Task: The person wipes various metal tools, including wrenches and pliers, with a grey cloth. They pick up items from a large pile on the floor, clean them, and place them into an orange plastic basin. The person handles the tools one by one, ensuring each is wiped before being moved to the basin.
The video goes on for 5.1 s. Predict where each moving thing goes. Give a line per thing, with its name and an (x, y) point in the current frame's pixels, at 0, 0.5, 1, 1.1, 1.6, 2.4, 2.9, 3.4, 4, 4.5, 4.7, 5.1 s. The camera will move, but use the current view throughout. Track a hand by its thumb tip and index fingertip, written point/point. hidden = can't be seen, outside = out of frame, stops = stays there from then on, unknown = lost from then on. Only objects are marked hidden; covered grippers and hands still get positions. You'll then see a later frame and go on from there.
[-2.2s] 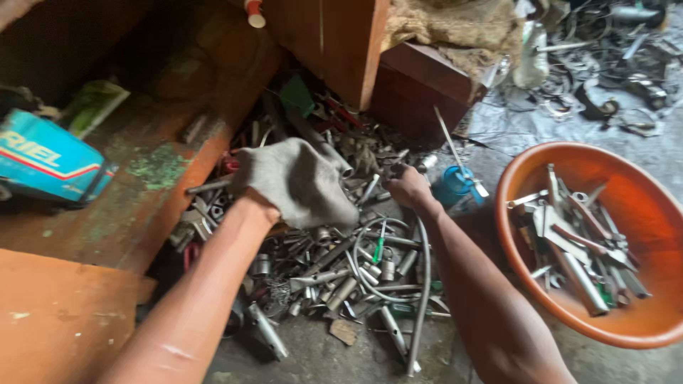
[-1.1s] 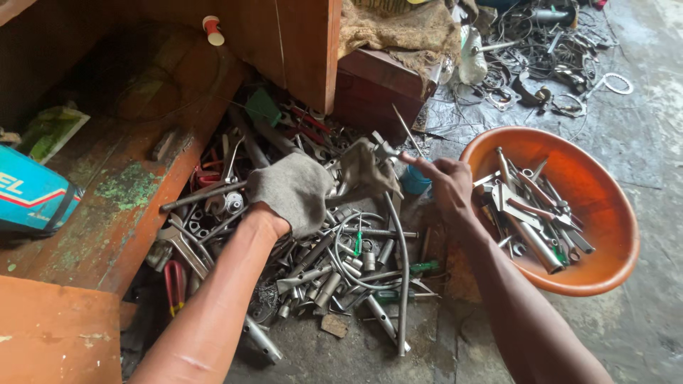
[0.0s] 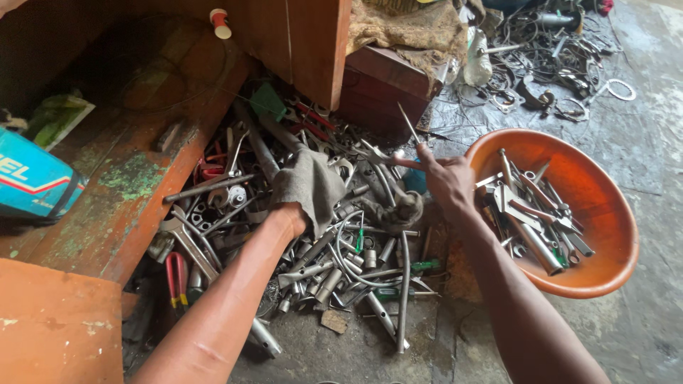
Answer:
grey cloth: (309, 186) (325, 173) (331, 187) (334, 186) (337, 195) (312, 196) (328, 207) (333, 214) (322, 209) (315, 205) (281, 190) (345, 185)
pliers with reddish-brown handles: (382, 158) (354, 138) (345, 146) (343, 146) (350, 145) (315, 168) (351, 159) (360, 155) (338, 178) (323, 201) (318, 209) (346, 203)
left hand: (308, 152)/(317, 166) (345, 139)/(353, 154) (340, 144)/(347, 151) (338, 144)/(349, 149) (341, 164)/(343, 172) (312, 162)/(318, 172) (340, 165)/(349, 183) (338, 178)/(355, 186) (325, 165)/(337, 181) (317, 178)/(322, 182) (282, 167)/(285, 171) (335, 178)/(326, 174)
right hand: (425, 149)/(422, 175) (397, 150)/(374, 161) (381, 159)/(390, 192) (378, 163)/(360, 169) (377, 153)/(359, 153) (346, 182)/(346, 198) (366, 170)/(356, 184) (376, 167)/(369, 180) (349, 184)/(345, 193) (332, 195)/(339, 202) (337, 208)/(343, 213) (346, 211)/(344, 212)

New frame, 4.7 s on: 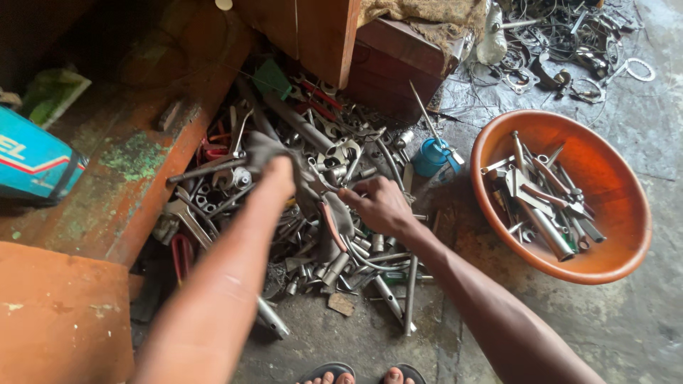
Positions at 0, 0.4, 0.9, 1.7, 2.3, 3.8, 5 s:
grey cloth: (286, 171) (353, 168) (334, 178) (328, 185) (332, 190) (328, 171) (250, 132)
pliers with reddish-brown handles: (324, 192) (354, 186) (345, 176) (356, 182) (362, 174) (347, 183) (526, 154)
left hand: (287, 147)/(290, 152) (343, 160)/(332, 156) (306, 136)/(324, 150) (310, 142)/(322, 154) (331, 159)/(339, 160) (331, 176)/(333, 167) (218, 103)/(218, 115)
right hand: (345, 191)/(350, 197) (353, 195)/(351, 195) (341, 175)/(361, 163) (371, 177)/(372, 185) (392, 173)/(381, 181) (366, 185)/(377, 191) (542, 159)/(538, 173)

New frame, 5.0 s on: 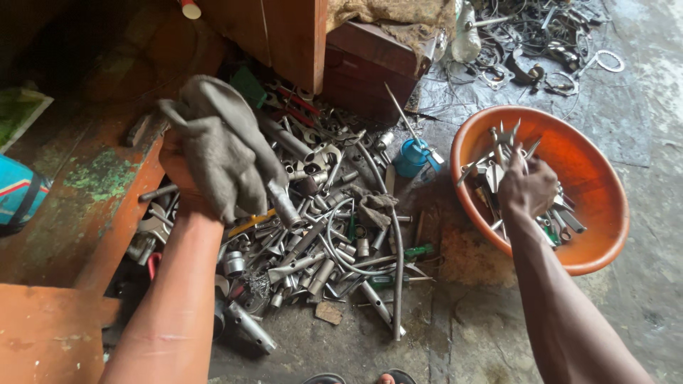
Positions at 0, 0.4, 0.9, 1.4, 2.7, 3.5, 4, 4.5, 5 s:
grey cloth: (222, 144) (255, 166) (268, 163) (272, 173) (330, 208) (333, 201) (313, 197) (318, 206) (317, 199)
pliers with reddish-brown handles: (506, 147) (504, 164) (499, 157) stops
short steel socket: hidden hidden hidden (377, 146) (337, 180) (329, 200) (326, 187) (343, 196) (335, 192)
left hand: (185, 117)/(187, 129) (231, 147)/(246, 152) (232, 149)/(264, 145) (243, 123)/(294, 132) (333, 153)/(341, 169) (327, 160)/(349, 171) (315, 171)/(325, 176) (340, 183)/(349, 189) (328, 180)/(340, 176)
right hand: (521, 152)/(519, 165) (493, 166)/(507, 157) (377, 183)/(382, 164) (374, 161)/(376, 155) (363, 190)/(354, 190) (384, 167)/(385, 148) (323, 184)/(329, 174) (349, 190)/(350, 184) (345, 189)/(345, 178)

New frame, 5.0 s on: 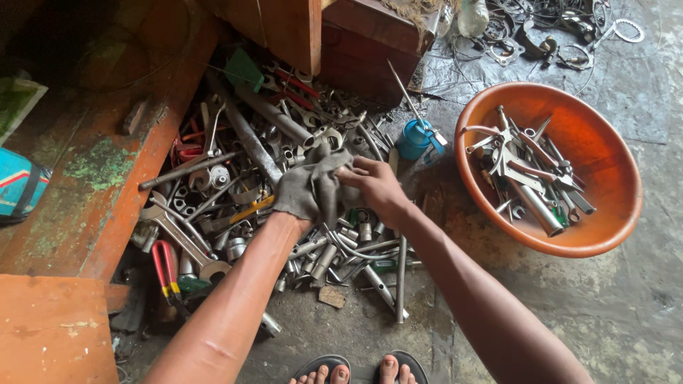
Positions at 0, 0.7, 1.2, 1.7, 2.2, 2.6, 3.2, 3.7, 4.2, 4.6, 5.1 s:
grey cloth: (315, 183) (311, 191) (314, 190) (320, 199) (320, 204) (316, 202) (296, 174) (281, 180) (281, 188) (302, 183) (296, 184)
short steel socket: (333, 176) (330, 176) (361, 164) (353, 168) (347, 167) (346, 173) (474, 132) hidden hidden hidden hidden
small green screwdriver: (353, 210) (353, 210) (353, 210) (353, 210) (353, 210) (353, 210) (353, 210) (353, 210) (356, 210) (340, 179) (332, 187)
left hand: (326, 163)/(338, 159) (323, 173)/(333, 155) (330, 145)/(335, 169) (340, 160)/(359, 158) (328, 161)/(340, 162) (341, 171)/(354, 167) (290, 144)/(291, 143) (293, 205)/(287, 170) (293, 174)/(308, 166) (332, 154)/(332, 169) (316, 161)/(321, 175)
right hand: (343, 173)/(343, 161) (361, 155)/(355, 140) (376, 150)/(363, 168) (343, 183)/(344, 162) (337, 180)/(341, 175) (344, 186)/(339, 159) (460, 143)/(457, 135) (368, 206)/(366, 195) (364, 216)/(363, 208) (346, 178)/(354, 171) (336, 183)/(350, 176)

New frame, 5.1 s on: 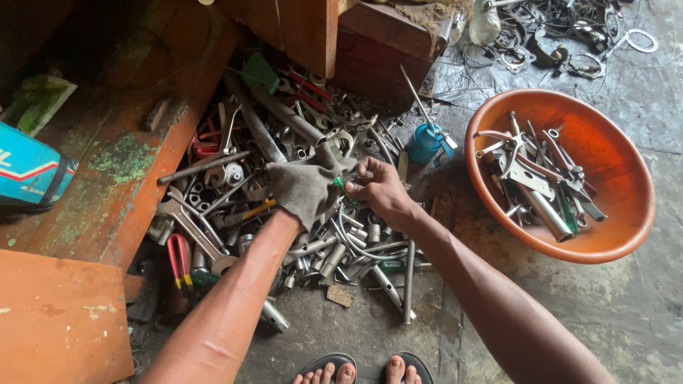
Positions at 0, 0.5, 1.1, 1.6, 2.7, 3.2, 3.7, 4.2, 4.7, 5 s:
grey cloth: (307, 183) (306, 187) (319, 199) (335, 203) (335, 200) (325, 205) (324, 199) (306, 198) (265, 177) (270, 177)
small green screwdriver: (343, 187) (340, 187) (342, 182) (357, 180) (360, 182) (351, 187) (344, 196) (405, 155) (582, 182) (582, 182)
left hand: (328, 162)/(332, 176) (318, 159)/(329, 170) (333, 161)/(348, 161) (355, 173)/(366, 179) (357, 185)/(358, 196) (352, 178)/(357, 180) (349, 188)/(362, 185) (326, 165)/(329, 176) (240, 136)/(273, 148) (246, 140)/(270, 146)
right hand: (346, 184)/(360, 177) (347, 185)/(362, 175) (357, 167)/(348, 164) (363, 162)/(353, 172) (366, 161)/(368, 170) (361, 161)/(358, 169) (365, 158)/(361, 163) (436, 141)/(427, 150) (457, 152)/(453, 154) (375, 236)/(370, 223)

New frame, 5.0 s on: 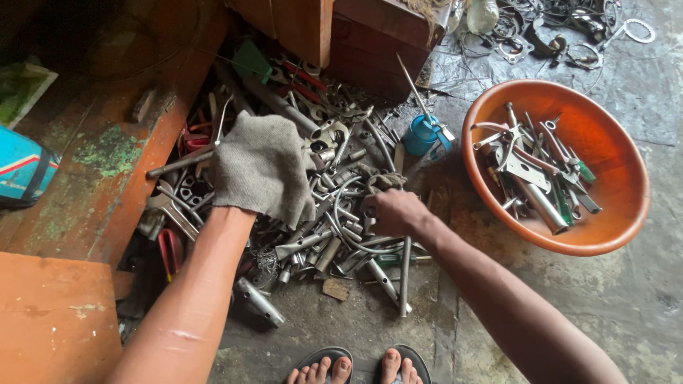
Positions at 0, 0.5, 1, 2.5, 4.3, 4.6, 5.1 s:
grey cloth: (263, 165) (269, 176) (287, 179) (295, 186) (300, 171) (309, 165) (306, 169)
tarnished steel socket: (369, 225) (372, 228) (356, 183) (309, 180) (340, 172) (331, 164) (338, 169)
left hand: (237, 127)/(263, 133) (286, 167)/(272, 173) (312, 139)/(314, 159) (285, 151)/(290, 161) (326, 120)/(326, 146) (326, 126)/(329, 137) (342, 143)/(335, 156)
right hand: (370, 226)/(365, 213) (382, 232)/(380, 220) (357, 193)/(359, 172) (309, 186)/(310, 164) (350, 186)/(338, 163) (346, 164)/(353, 170) (351, 151)/(348, 186)

